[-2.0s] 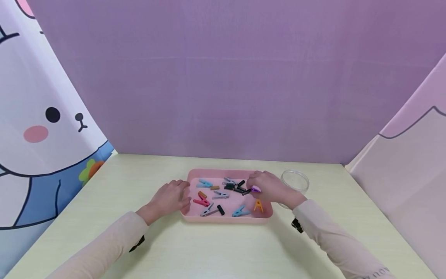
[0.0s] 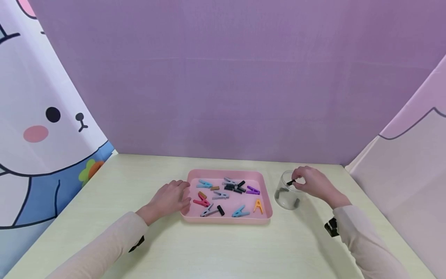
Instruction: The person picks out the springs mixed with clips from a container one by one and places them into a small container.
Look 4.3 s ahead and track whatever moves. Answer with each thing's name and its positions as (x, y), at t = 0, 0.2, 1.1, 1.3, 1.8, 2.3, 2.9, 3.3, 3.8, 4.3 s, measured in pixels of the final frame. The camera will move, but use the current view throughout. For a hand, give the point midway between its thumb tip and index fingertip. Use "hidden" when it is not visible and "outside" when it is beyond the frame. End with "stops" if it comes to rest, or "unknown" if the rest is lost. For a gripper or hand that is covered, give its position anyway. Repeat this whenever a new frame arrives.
black coil spring: (291, 183) (291, 183) (290, 197) hidden hidden hidden hidden hidden hidden hidden
right hand: (293, 183) (293, 183) (292, 181) (291, 180) (287, 177) (272, 181) (255, 194) (244, 199) (230, 204) (223, 210)

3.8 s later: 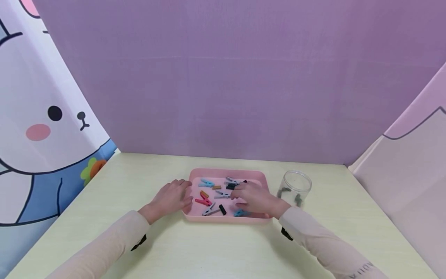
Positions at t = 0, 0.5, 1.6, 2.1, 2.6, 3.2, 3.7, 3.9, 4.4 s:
black coil spring: (222, 209) (222, 209) (223, 210) (223, 210) (226, 208) (238, 199) (254, 189) (261, 184) (278, 176)
right hand: (232, 204) (224, 210) (221, 211) (222, 212) (224, 212) (238, 202) (254, 191) (261, 187) (279, 179)

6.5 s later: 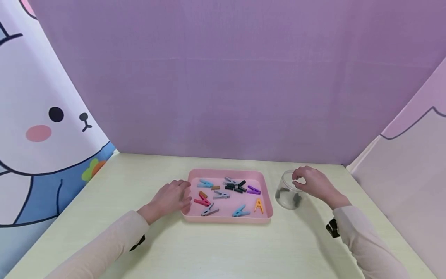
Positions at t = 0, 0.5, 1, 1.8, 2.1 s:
right hand: (293, 183) (293, 182) (291, 178) (266, 182) (255, 189)

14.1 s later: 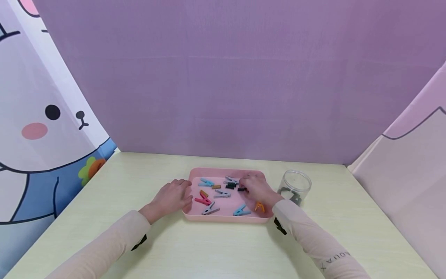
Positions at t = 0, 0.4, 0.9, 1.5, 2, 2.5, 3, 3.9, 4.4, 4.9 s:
black coil spring: (242, 189) (243, 188) (250, 184) (271, 175) (285, 172) (289, 173) (293, 175) hidden hidden hidden
right hand: (240, 190) (242, 190) (249, 187) (271, 177) (286, 174) (289, 174) (293, 176) (292, 180) (292, 179) (290, 176)

